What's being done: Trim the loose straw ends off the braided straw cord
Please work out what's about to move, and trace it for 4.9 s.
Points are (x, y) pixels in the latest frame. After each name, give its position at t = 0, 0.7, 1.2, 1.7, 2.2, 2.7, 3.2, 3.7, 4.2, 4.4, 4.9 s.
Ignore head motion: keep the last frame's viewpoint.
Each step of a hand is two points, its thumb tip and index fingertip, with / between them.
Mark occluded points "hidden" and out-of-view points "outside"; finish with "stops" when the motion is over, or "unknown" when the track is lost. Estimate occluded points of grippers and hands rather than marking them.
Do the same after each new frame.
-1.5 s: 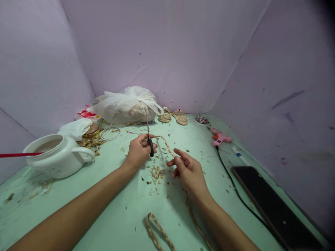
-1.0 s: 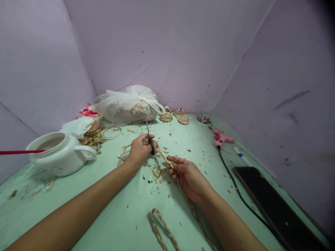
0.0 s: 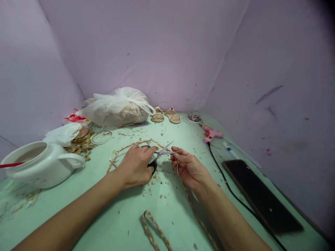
black-handled scissors: (157, 157) (157, 157) (158, 158) (157, 158) (146, 148) (141, 143) (147, 145) (157, 157) (152, 148) (151, 148) (155, 154)
braided straw cord: (176, 160) (175, 158) (172, 158) (171, 156) (167, 158) (155, 168) (166, 155) (169, 155) (171, 156) (170, 153) (168, 153)
left hand: (149, 166)/(159, 152) (147, 168)/(156, 160) (151, 169)/(159, 153) (148, 166)/(156, 162) (155, 151)/(152, 146) (151, 151)/(147, 144) (150, 157)/(151, 150) (149, 166)/(158, 150) (146, 158)/(154, 158) (148, 157)/(154, 153) (150, 165)/(156, 151)
right hand: (172, 155)/(174, 148) (170, 155)/(176, 151) (169, 158)/(176, 152) (171, 155)/(181, 154) (166, 160)/(172, 155) (153, 167)/(151, 171) (164, 154)/(163, 154) (167, 155)/(165, 156) (169, 157)/(166, 152) (170, 153)/(165, 151) (167, 155)/(163, 153)

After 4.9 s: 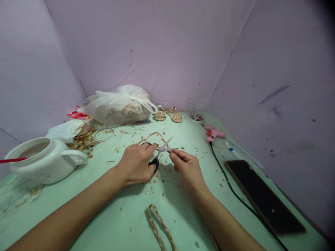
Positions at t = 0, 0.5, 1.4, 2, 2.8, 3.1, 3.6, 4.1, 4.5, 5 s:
black-handled scissors: (158, 152) (158, 154) (151, 141) (139, 135) (135, 133) (118, 136) (112, 134) stops
braided straw cord: (170, 151) (172, 152) (171, 152) (158, 166) (163, 160) (168, 158) (161, 161) (155, 165) (154, 166) (160, 158)
left hand: (152, 163)/(158, 149) (149, 164)/(159, 150) (155, 153)/(155, 144) (151, 143)/(146, 131) (134, 141)/(135, 136) (112, 143)/(115, 141) (136, 134)/(137, 143) (143, 124)/(142, 126) (144, 125)/(142, 127) (149, 126)/(154, 144)
right hand: (169, 153)/(166, 152) (171, 154)/(169, 159) (171, 153)/(168, 150) (162, 159)/(153, 161) (158, 164)/(157, 163) (162, 159)/(161, 158) (156, 164)/(154, 164) (156, 168)/(156, 179) (154, 169)/(155, 180) (159, 159)/(153, 162)

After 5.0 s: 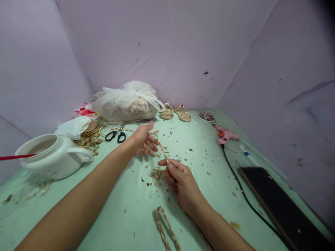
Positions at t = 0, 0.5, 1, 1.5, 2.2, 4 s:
braided straw cord: (167, 161) (170, 159) (165, 165) (167, 172) (177, 161) (180, 162)
left hand: (156, 125)/(160, 144) (174, 157)/(169, 163) (158, 138)/(155, 140) (166, 145)/(164, 146) (151, 139)/(151, 137) (127, 125)/(120, 132)
right hand: (166, 162)/(160, 165) (169, 165)/(165, 173) (164, 169)/(162, 177) (171, 173)/(159, 164) (175, 155)/(173, 157) (176, 154)/(175, 155)

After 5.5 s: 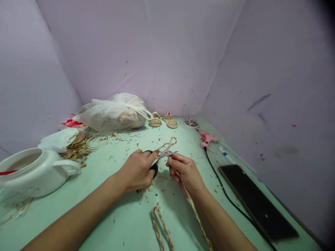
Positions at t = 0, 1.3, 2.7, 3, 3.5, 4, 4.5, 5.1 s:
black-handled scissors: (157, 158) (143, 145) (141, 141) (142, 141) (147, 145) (156, 158) (154, 159) (156, 157)
braided straw cord: (173, 165) (154, 173) (159, 167) (156, 169) (165, 159) (170, 159) stops
left hand: (151, 169)/(160, 154) (152, 151)/(149, 143) (153, 149)/(145, 139) (153, 149)/(145, 140) (154, 157)/(152, 149) (148, 168)/(155, 156) (141, 166)/(153, 160) (147, 166)/(156, 154)
right hand: (168, 160)/(164, 155) (151, 177)/(144, 177) (159, 166)/(156, 170) (155, 169)/(153, 174) (164, 159)/(161, 160) (169, 157)/(166, 158) (170, 158)/(167, 159) (169, 156)/(166, 155)

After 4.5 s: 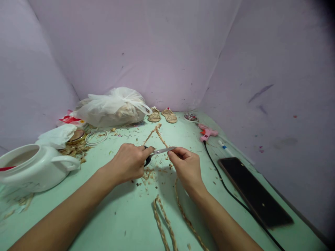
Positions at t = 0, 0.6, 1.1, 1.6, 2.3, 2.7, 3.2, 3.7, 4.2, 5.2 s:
black-handled scissors: (153, 153) (155, 151) (142, 137) (114, 124) (112, 129) (120, 164) (118, 164) (117, 163) (117, 163) (120, 165)
braided straw cord: (170, 152) (169, 152) (168, 152) (152, 169) (159, 162) (169, 153) (150, 164) (150, 166) (146, 172) (162, 156)
left hand: (140, 160)/(152, 154) (146, 160)/(155, 148) (144, 145)/(146, 137) (124, 125)/(123, 120) (116, 135)/(115, 135) (116, 156)/(117, 156) (149, 143)/(151, 148) (141, 142)/(141, 142) (138, 137)/(137, 139) (114, 169)/(120, 161)
right hand: (169, 151)/(166, 152) (168, 150)/(165, 149) (167, 150)/(164, 149) (152, 171)/(151, 173) (158, 164)/(158, 164) (166, 155)/(166, 154) (148, 166)/(147, 172) (147, 170)/(146, 183) (144, 175)/(143, 189) (161, 154)/(154, 155)

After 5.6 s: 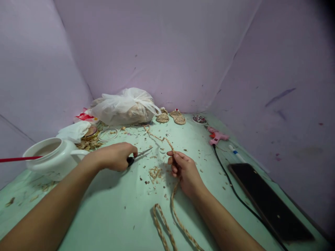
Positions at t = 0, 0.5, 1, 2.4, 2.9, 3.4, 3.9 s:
black-handled scissors: (134, 158) (157, 150) (161, 151) (148, 139) (163, 150) (163, 154) (159, 143)
left hand: (126, 163)/(134, 161) (157, 153)/(162, 145) (154, 161)/(160, 150) (153, 146)/(152, 138) (155, 162)/(162, 148) (154, 165)/(164, 155) (156, 154)/(161, 147)

